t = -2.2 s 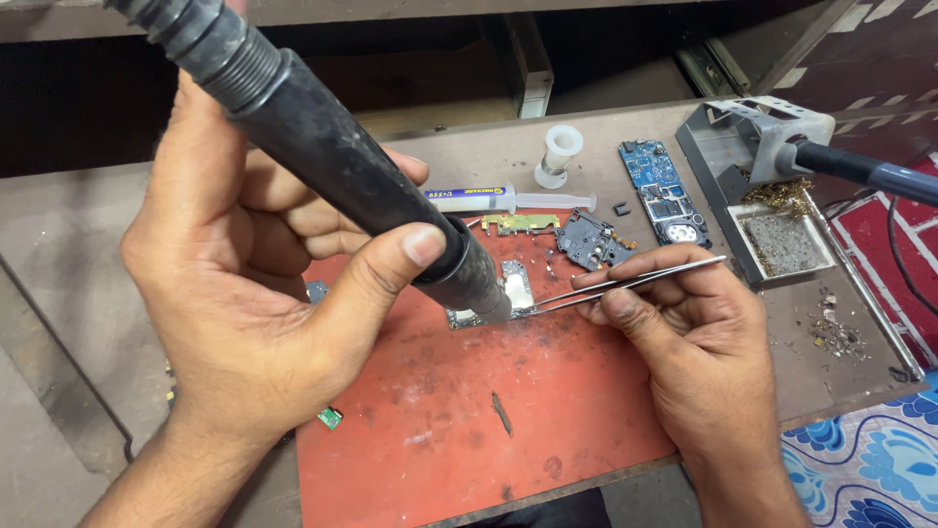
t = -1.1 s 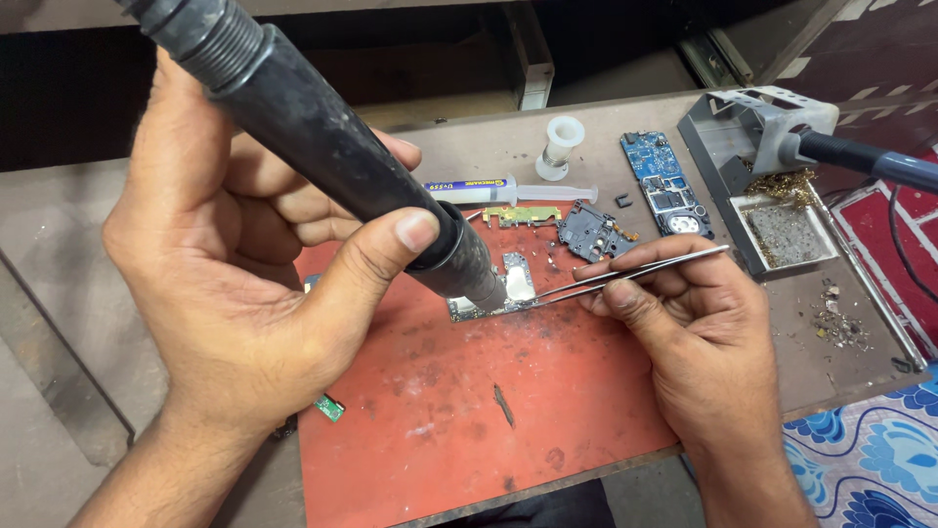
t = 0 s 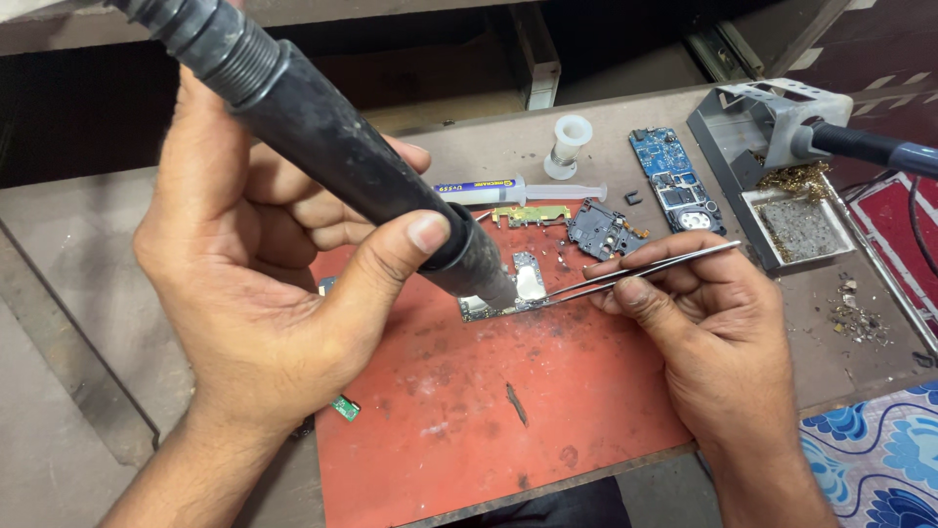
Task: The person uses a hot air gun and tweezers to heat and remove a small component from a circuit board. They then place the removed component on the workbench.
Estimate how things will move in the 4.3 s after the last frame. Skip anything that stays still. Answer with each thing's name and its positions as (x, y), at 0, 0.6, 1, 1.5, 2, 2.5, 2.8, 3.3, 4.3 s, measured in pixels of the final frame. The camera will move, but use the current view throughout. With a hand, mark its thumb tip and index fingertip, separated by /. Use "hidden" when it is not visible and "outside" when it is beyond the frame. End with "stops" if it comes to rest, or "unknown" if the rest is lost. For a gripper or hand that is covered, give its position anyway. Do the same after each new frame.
black hot air gun: (339, 150) (336, 148) (339, 152) (342, 150) (342, 151) (340, 151) (367, 163) (343, 154) (349, 156)
left hand: (423, 209)/(227, 15) (420, 210)/(225, 15) (425, 211)/(234, 14) (421, 205)/(227, 10) (426, 210)/(240, 14) (429, 209)/(230, 13) (451, 223)/(253, 16) (429, 208)/(227, 12) (429, 210)/(232, 13)

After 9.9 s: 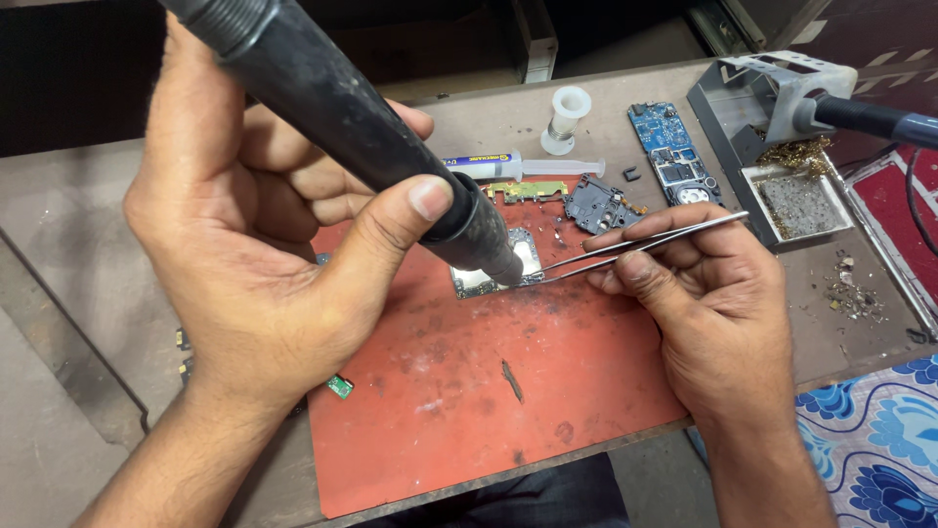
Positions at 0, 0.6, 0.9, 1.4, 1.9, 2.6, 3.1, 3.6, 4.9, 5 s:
black hot air gun: (346, 116) (345, 117) (332, 110) (349, 117) (334, 106) (340, 110) (342, 112) (322, 99) (338, 104) (339, 105)
left hand: (425, 169)/outside (427, 174)/outside (416, 165)/outside (433, 178)/outside (420, 164)/outside (424, 169)/outside (421, 169)/outside (405, 162)/outside (424, 164)/outside (423, 165)/outside

